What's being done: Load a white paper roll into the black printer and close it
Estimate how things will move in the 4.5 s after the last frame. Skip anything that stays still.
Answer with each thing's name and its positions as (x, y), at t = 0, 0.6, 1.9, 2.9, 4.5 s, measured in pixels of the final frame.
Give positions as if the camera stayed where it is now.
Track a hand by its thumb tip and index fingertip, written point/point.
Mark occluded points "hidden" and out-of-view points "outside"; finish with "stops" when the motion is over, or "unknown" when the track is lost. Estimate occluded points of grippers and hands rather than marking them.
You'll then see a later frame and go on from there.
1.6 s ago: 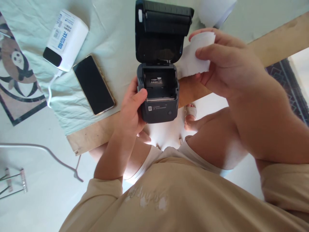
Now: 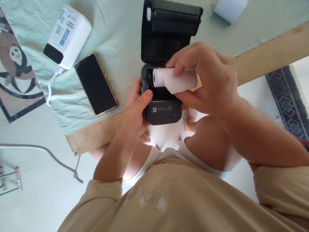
white paper roll with narrow core: (175, 79) (166, 81) (165, 95) (167, 116) (166, 116)
white paper roll with wide black core: (230, 9) (230, 9) (230, 9) (230, 9) (230, 3)
left hand: (153, 84)/(155, 77) (153, 85)/(155, 80) (166, 100)/(151, 74) (154, 94)/(154, 77) (156, 91)/(154, 77)
right hand: (177, 84)/(176, 81) (172, 86)/(174, 89) (167, 102)/(176, 81) unknown

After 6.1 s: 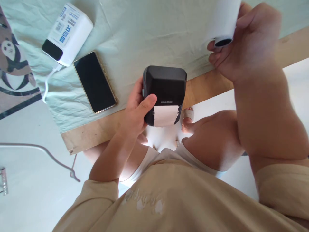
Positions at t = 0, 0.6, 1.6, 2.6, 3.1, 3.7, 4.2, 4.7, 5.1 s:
black portable printer: (164, 93) (165, 92) (165, 93) (163, 95) (160, 92) (155, 88) (155, 88) (160, 89) (161, 90)
white paper roll with narrow core: (166, 115) (166, 115) (166, 116) (160, 124) (162, 96) (157, 91) (166, 94) (242, 37) (244, 37)
white paper roll with wide black core: (225, 23) (201, 43) hidden (195, 59) stops
left hand: (155, 92)/(155, 77) (155, 91)/(156, 77) (141, 80)/(156, 76) (142, 80)/(155, 82) (137, 77)/(152, 68) (147, 86)/(142, 67) (152, 86)/(148, 64) (146, 81)/(144, 65) (147, 81)/(144, 63)
right hand: (226, 23)/(208, 17) (189, 59)/(195, 37) unknown

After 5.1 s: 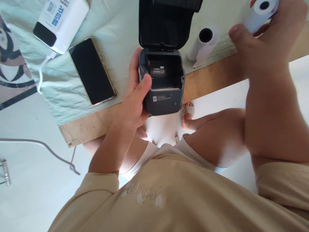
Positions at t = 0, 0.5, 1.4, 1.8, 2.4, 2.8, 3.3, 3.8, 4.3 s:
white paper roll with narrow core: (258, 15) (241, 24) stops
white paper roll with wide black core: (200, 44) (200, 44) (222, 25) (177, 61) (164, 69) (162, 82) (164, 86) (167, 89) (167, 105)
left hand: (147, 69)/(145, 49) (146, 71)/(145, 49) (149, 74)/(142, 48) (150, 72)/(143, 49) (152, 73)/(143, 48) (152, 75)/(146, 50) (166, 90)/(143, 45) (166, 94)/(148, 53) (162, 98)/(144, 52)

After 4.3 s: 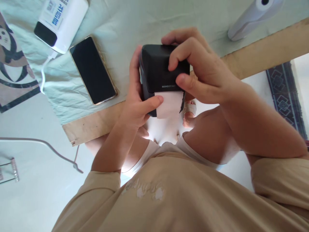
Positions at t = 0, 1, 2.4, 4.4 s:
black portable printer: (163, 77) (162, 77) (162, 79) (157, 80)
white paper roll with wide black core: (169, 104) (169, 104) (167, 94) (156, 106)
left hand: (163, 97)/(145, 50) (150, 73)/(151, 53) (131, 69)/(154, 51) (131, 72)/(151, 60)
right hand: (179, 81)/(166, 70) (171, 87)/(163, 47) unknown

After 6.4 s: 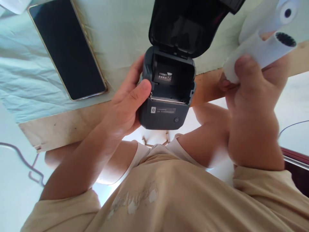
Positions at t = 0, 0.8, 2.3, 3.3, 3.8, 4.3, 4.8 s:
white paper roll with narrow core: (266, 19) (266, 19) (261, 42) (262, 32) (230, 46) (185, 66) (164, 78)
white paper roll with wide black core: (258, 57) (219, 51) (222, 49) stops
left hand: (149, 73)/(161, 57) (149, 77)/(157, 54) (154, 78)/(158, 52) (153, 79)/(159, 51) (158, 79)/(155, 53) (160, 92)/(147, 54) (157, 88)/(148, 56)
right hand: (234, 69)/(238, 52) (212, 70)/(237, 13) (264, 32)/(271, 22) (258, 30)/(269, 12) unknown

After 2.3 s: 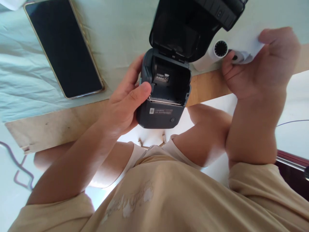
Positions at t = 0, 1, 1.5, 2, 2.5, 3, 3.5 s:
white paper roll with narrow core: (247, 50) (248, 41) (229, 47) (177, 61) hidden hidden (171, 95)
left hand: (151, 78)/(155, 54) (150, 78)/(156, 53) (156, 78)/(153, 54) (157, 91)/(144, 56) (154, 87)/(145, 58) (160, 101)/(145, 59) (161, 105)/(151, 62)
right hand: (250, 41)/(254, 33) (245, 39)/(254, 24) unknown

